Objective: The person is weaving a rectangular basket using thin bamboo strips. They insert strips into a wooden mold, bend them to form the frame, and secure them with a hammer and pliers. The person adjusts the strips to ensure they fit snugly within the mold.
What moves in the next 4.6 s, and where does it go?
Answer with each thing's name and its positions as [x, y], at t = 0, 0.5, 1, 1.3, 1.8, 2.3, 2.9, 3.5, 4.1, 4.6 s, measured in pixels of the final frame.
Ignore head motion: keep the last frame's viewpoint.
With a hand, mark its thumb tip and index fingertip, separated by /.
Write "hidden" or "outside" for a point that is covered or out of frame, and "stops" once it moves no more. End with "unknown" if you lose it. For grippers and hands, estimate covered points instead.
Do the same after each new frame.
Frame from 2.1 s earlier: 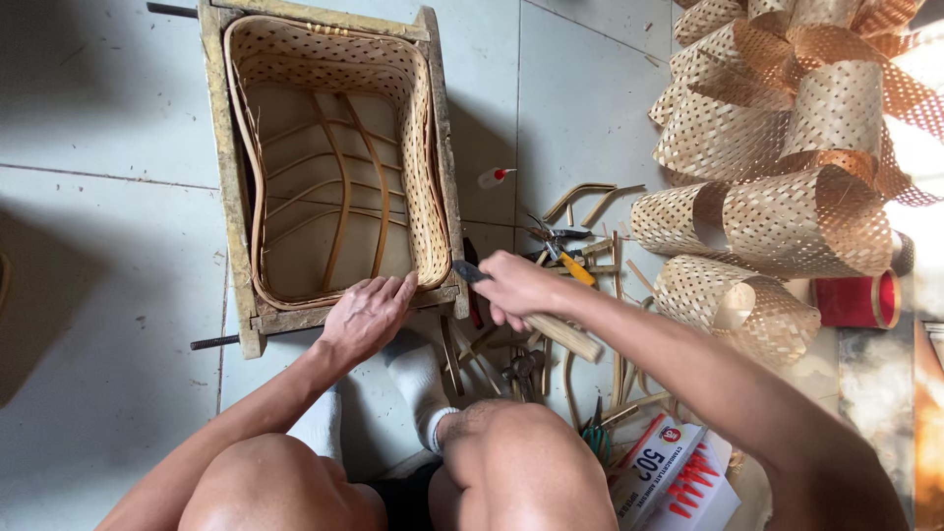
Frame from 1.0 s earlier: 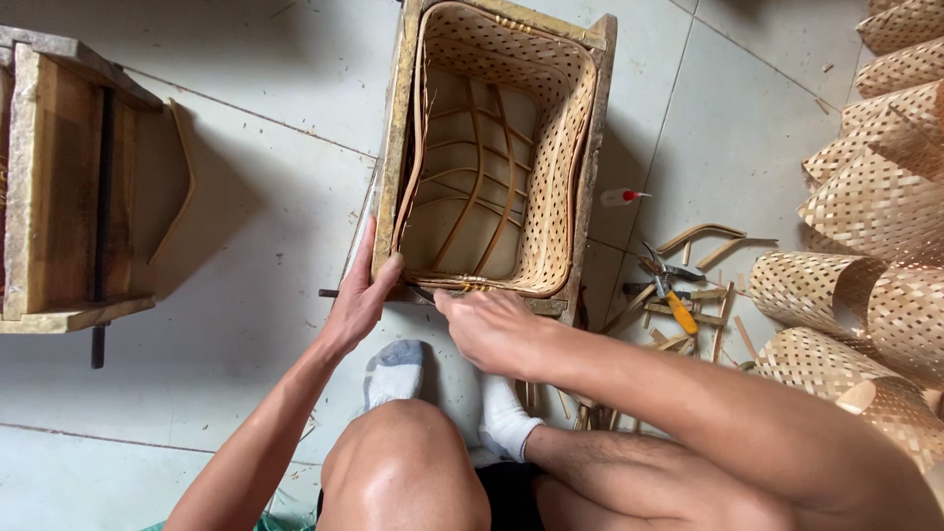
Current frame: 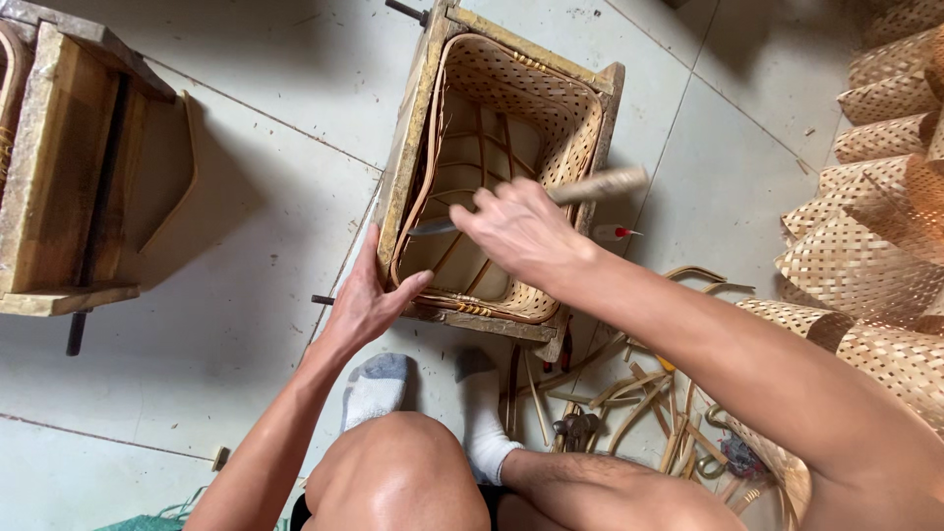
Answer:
knife with wooden handle: [528, 204] [363, 136] [608, 52] [589, 44] outside outside [685, 136] [689, 93] [633, 264] [622, 255]
left hand: [425, 279]/[369, 227] [407, 269]/[368, 221] [443, 207]/[371, 151] [450, 157]/[390, 97] [435, 171]/[392, 105] [434, 174]/[396, 110] [541, 118]/[537, 33] [540, 112]/[505, 78] [577, 229]/[546, 197] [591, 257]/[540, 198]
right hand: [487, 221]/[475, 209] [365, 199]/[397, 199] [553, 41]/[554, 59] [537, 42]/[536, 44] [529, 23]/[524, 19] [537, 21]/[544, 17] [641, 119]/[645, 127] [645, 104]/[649, 105] [620, 204]/[617, 225] [600, 202]/[598, 217]

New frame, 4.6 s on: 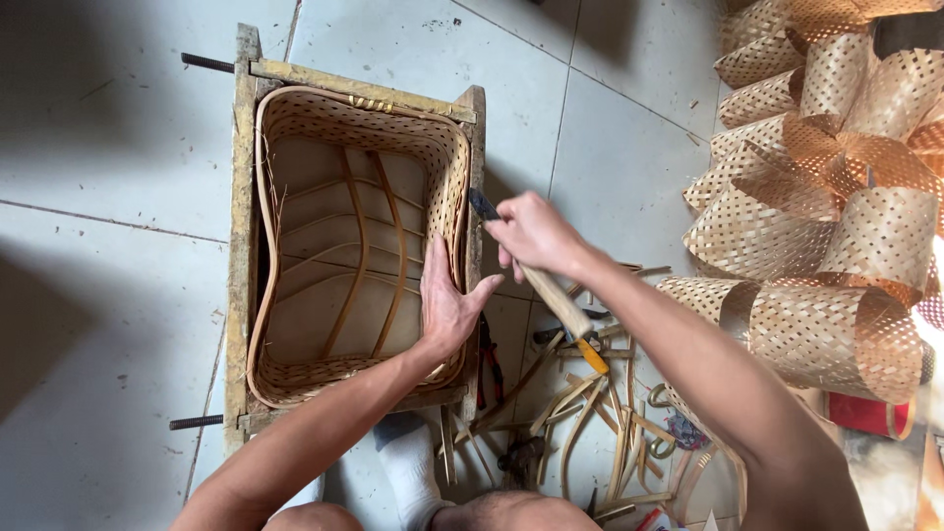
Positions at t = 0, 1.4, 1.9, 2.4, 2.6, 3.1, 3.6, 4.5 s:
knife with wooden handle: [531, 268] hidden hidden [560, 409] stops
long thin bamboo strip: hidden outside outside [264, 399] [279, 362] [384, 371] outside outside
left hand: [497, 279]/[432, 228] outside outside outside outside outside outside [153, 299]/[164, 190]
right hand: [490, 224]/[494, 238] [553, 251]/[556, 250] [288, 412]/[261, 377] [281, 192]/[284, 188] [299, 124]/[302, 120] [782, 8]/outside [732, 182]/[719, 150] [568, 270]/[562, 207]

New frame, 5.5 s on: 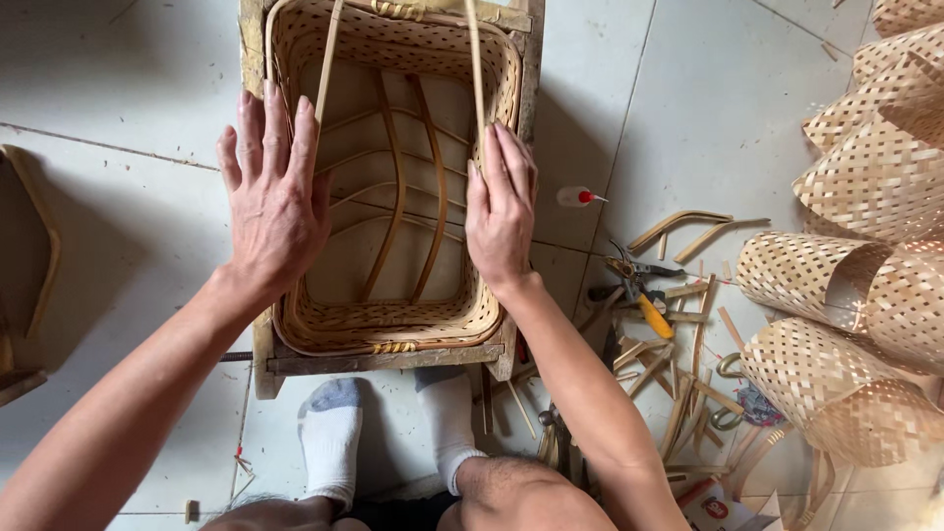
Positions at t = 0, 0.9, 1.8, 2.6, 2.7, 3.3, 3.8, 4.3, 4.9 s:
long thin bamboo strip: [391, 333] [388, 361] [361, 370] [384, 366] [382, 367] [368, 372] [377, 364] [373, 383] [370, 384]
left hand: [319, 176]/[301, 105] [299, 289]/[281, 246] [469, 365]/[473, 354] [360, 81]/[365, 76] [349, 93]/[355, 88] [385, 76]/[389, 79] [390, 76]/[392, 79] [443, 100]/[413, 35] [448, 103]/[416, 22]
right hand: [474, 166]/[489, 130] [465, 195]/[479, 156] [463, 207]/[474, 170] [468, 227]/[540, 165] [470, 227]/[534, 172] [461, 161]/[514, 130] [472, 115]/[518, 86] [473, 132]/[521, 100] [481, 133]/[513, 104]

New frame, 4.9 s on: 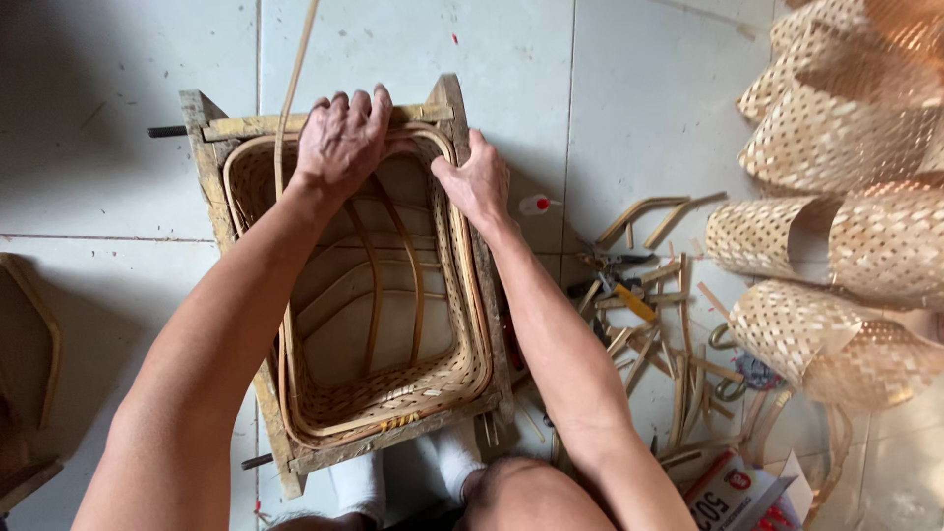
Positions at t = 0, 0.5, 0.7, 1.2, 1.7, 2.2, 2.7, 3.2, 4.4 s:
long thin bamboo strip: [386, 413] [385, 417] [381, 416] [389, 412] [391, 409] [392, 405] [390, 393] [384, 420] [381, 387]
left hand: [413, 149]/[373, 87] [408, 139]/[372, 101] [407, 147]/[371, 99] [407, 149]/[366, 105] [394, 150]/[373, 78] [283, 183]/[234, 142] [276, 191]/[228, 144] [287, 217]/[227, 172] [298, 263]/[183, 236]
right hand: [446, 168]/[471, 138] [442, 256]/[487, 243] [435, 250]/[489, 222] [439, 153]/[460, 115] [429, 156]/[459, 120] [302, 434]/[315, 418] [335, 441]/[312, 406] [276, 116]/[245, 66] [353, 130]/[353, 127]

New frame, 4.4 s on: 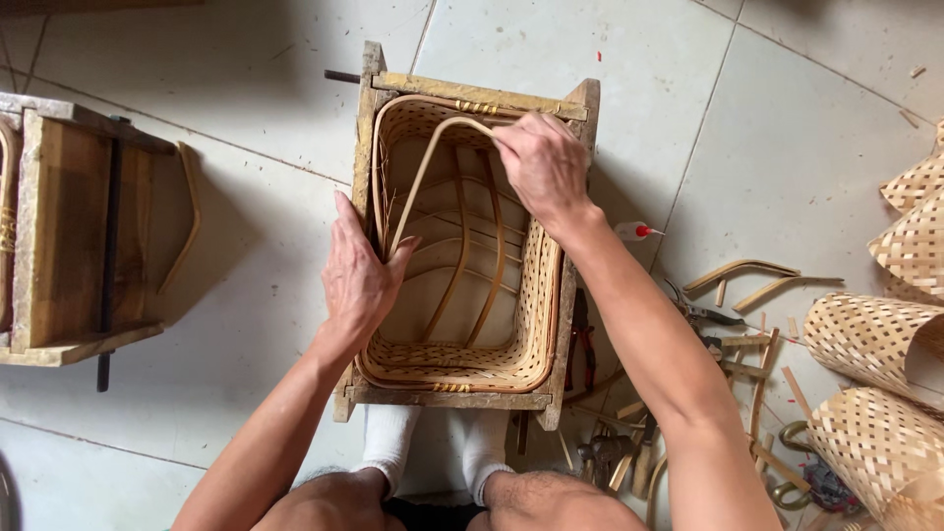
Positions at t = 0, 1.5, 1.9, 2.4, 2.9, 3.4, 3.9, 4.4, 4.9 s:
left hand: [413, 243]/[331, 191] [381, 188]/[368, 170] [390, 185]/[370, 165] [385, 181]/[364, 155] [383, 178]/[360, 152] [381, 174]/[358, 152] [383, 181]/[360, 153] [404, 153]/[355, 121] [387, 134]/[363, 124]
right hand: [500, 138]/[500, 135] [464, 116]/[466, 128] [421, 110]/[415, 91] [401, 198]/[406, 174] [363, 385]/[375, 375] [383, 408]/[388, 367] [445, 137]/[443, 115] [420, 110]/[419, 97] [419, 110]/[416, 96]

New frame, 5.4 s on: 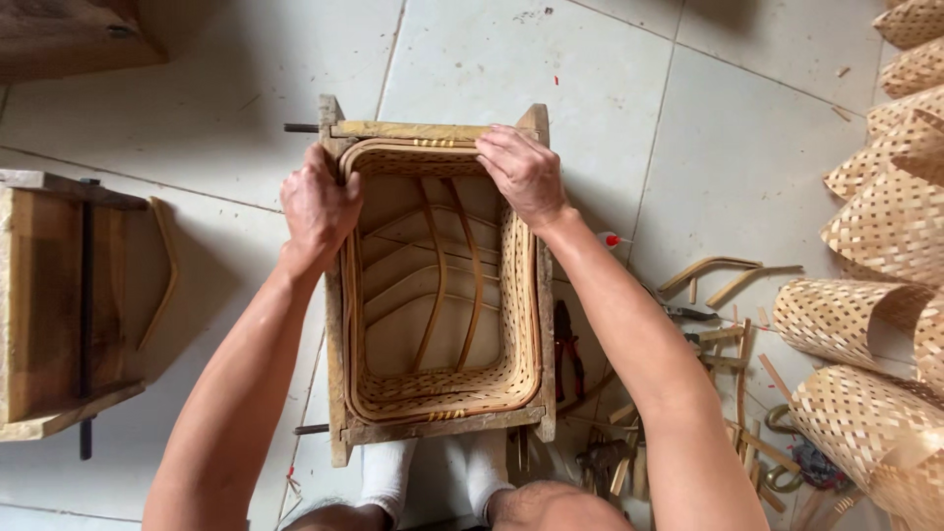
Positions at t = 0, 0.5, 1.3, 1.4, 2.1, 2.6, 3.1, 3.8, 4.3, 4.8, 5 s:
long thin bamboo strip: [444, 406] [442, 408] [439, 406] [424, 397] [429, 406] stops
pruning shears with yellow and black handles: [669, 336] [669, 336] [669, 336] [669, 336] [654, 333] [766, 378] [530, 301] [449, 238] [451, 221] [448, 220] [571, 273]
left hand: [349, 175]/[332, 170] [413, 160]/[428, 149] [422, 155]/[421, 162] [417, 149]/[420, 149] [414, 158]/[414, 155] [420, 153]/[428, 154] [414, 154]/[423, 150] [418, 156]/[427, 142] [414, 161]/[429, 146] stops
right hand: [479, 158]/[477, 150] [478, 161]/[475, 155] [548, 187]/[556, 153] [697, 221]/[707, 193] [652, 355]/[670, 305] [766, 384]/[735, 369] [503, 324]/[496, 302] [429, 257]/[434, 253] [431, 237]/[433, 241] [428, 238]/[434, 240] [537, 281]/[540, 260]

